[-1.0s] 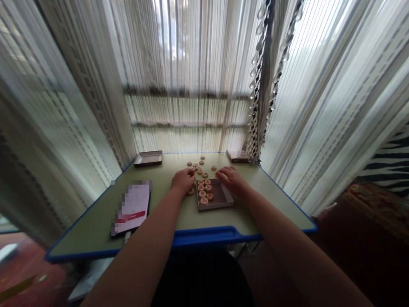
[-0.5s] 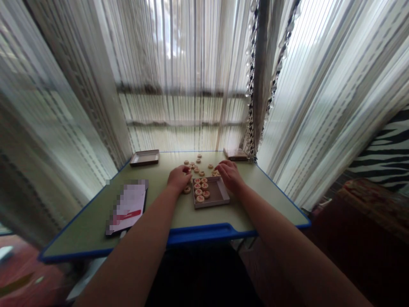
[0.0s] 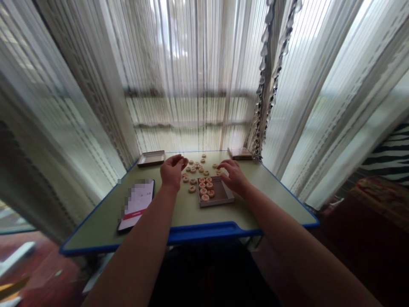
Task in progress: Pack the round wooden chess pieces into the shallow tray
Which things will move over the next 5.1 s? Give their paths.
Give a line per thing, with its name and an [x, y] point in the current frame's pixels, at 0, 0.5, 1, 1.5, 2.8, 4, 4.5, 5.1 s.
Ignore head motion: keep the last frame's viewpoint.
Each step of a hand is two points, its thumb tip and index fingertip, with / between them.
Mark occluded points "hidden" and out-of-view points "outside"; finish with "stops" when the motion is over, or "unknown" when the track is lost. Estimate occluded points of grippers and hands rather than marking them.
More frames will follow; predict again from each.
round wooden chess piece with red character: [184, 161] [208, 171] [209, 173] [212, 191] stops
left hand: [185, 158]/[182, 155] [210, 172]/[207, 167] [209, 168]/[209, 168] [196, 167]/[194, 173] [194, 166]/[193, 172] [182, 172]/[178, 168] [190, 172]/[183, 175] [194, 170]/[191, 170]
right hand: [221, 173]/[217, 169] [210, 179]/[209, 174] [210, 179]/[210, 174] [213, 195]/[214, 190] [211, 195]/[214, 191] [210, 192]/[215, 188] [215, 172]/[218, 179] [214, 175]/[216, 175]

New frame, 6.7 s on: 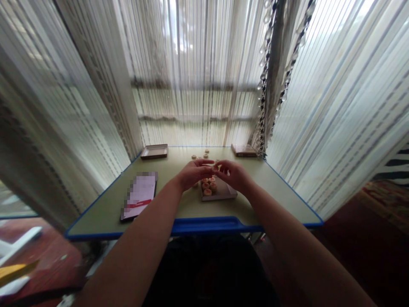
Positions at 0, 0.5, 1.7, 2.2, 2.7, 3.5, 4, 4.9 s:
round wooden chess piece with red character: [214, 168] [220, 177] [218, 193] [213, 194] stops
left hand: [212, 170]/[213, 163] [198, 160]/[199, 163] [198, 162]/[196, 169] [197, 162]/[196, 169] [197, 161]/[196, 168] [195, 162]/[194, 170] stops
right hand: [214, 173]/[215, 169] [221, 181]/[221, 177] [222, 193]/[220, 192] [221, 194]/[220, 191] [219, 194]/[221, 189] [212, 189]/[212, 189] [207, 195]/[211, 194] [210, 187]/[209, 184]

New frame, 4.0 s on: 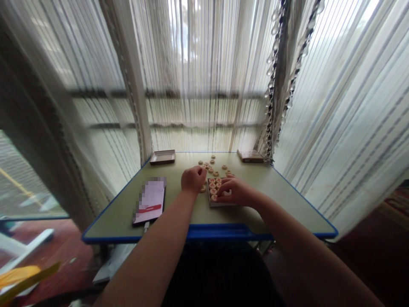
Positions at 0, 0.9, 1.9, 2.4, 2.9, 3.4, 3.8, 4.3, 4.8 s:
round wooden chess piece with red character: hidden hidden hidden hidden [206, 174] [212, 166] [222, 172] [227, 184] [222, 196]
left hand: [203, 168]/[202, 174] [202, 166]/[201, 173] [212, 172]/[212, 175] [207, 173]/[208, 172] [206, 175]/[208, 173] [214, 168]/[213, 162] [225, 174]/[222, 165] [204, 165]/[204, 166] [204, 164]/[204, 166]
right hand: [216, 200]/[220, 199] [219, 192]/[217, 190] [228, 176]/[228, 178] [234, 171]/[232, 169] [233, 172]/[231, 172] [229, 174]/[227, 172] [223, 178]/[222, 172] [228, 188]/[227, 183] [225, 201]/[221, 196]

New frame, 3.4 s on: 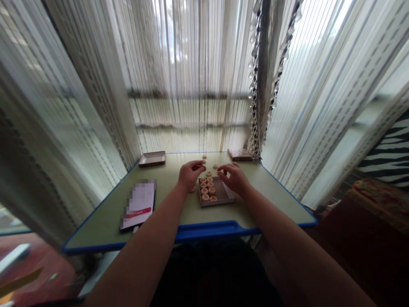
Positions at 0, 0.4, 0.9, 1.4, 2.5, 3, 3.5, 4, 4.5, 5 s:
round wooden chess piece with red character: [203, 166] [213, 171] [217, 183] [213, 195] stops
left hand: [205, 168]/[204, 162] [215, 174]/[212, 165] [195, 165]/[195, 166] [195, 164]/[195, 166] [198, 166]/[197, 168] [197, 167]/[197, 168] [192, 166]/[192, 167] [188, 169]/[186, 169] [196, 168]/[190, 169] [194, 160]/[192, 165]
right hand: [219, 173]/[218, 172] [214, 178]/[212, 172] [219, 187]/[217, 182] [216, 200]/[212, 195] [216, 198]/[212, 196] [215, 197]/[212, 195] [215, 191]/[214, 190] [225, 170]/[222, 167] [217, 168]/[215, 164] [216, 164]/[213, 163]

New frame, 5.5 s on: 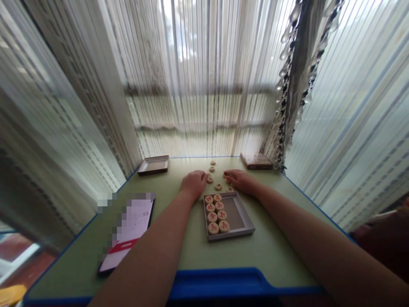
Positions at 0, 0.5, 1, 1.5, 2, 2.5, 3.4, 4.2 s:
round wooden chess piece: [212, 170] [212, 170] [212, 170] [212, 170] [212, 170] [212, 170] [212, 170] [223, 175]
left hand: [208, 174]/[206, 177] [205, 174]/[206, 176] [205, 182]/[210, 178] [201, 178]/[205, 178] [198, 177]/[203, 172] [185, 172]/[189, 164] [198, 177]/[200, 176] [199, 174]/[203, 173]
right hand: [227, 177]/[223, 173] [230, 175]/[229, 175] [232, 184]/[218, 183] [232, 178]/[223, 180] [232, 180]/[225, 178] [230, 174]/[227, 171] [226, 171]/[223, 171] [225, 180]/[220, 172]

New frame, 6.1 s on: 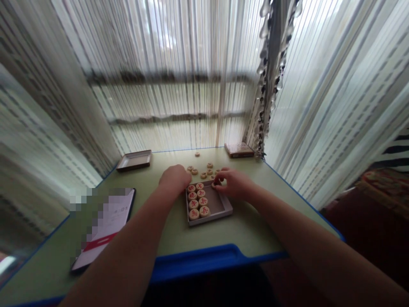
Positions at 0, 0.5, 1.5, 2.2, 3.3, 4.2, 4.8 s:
round wooden chess piece: hidden hidden hidden hidden [191, 168] [209, 167] [217, 195]
left hand: [188, 174]/[183, 178] [184, 168]/[180, 173] [168, 167]/[174, 163] [180, 171]/[180, 171] [193, 167]/[190, 166] [209, 168]/[209, 170] [190, 162]/[186, 166]
right hand: [215, 186]/[215, 185] [216, 186]/[218, 185] [216, 186]/[216, 186] [219, 181]/[216, 174] [217, 184]/[216, 184] [217, 185]/[218, 179] [219, 199]/[216, 194]

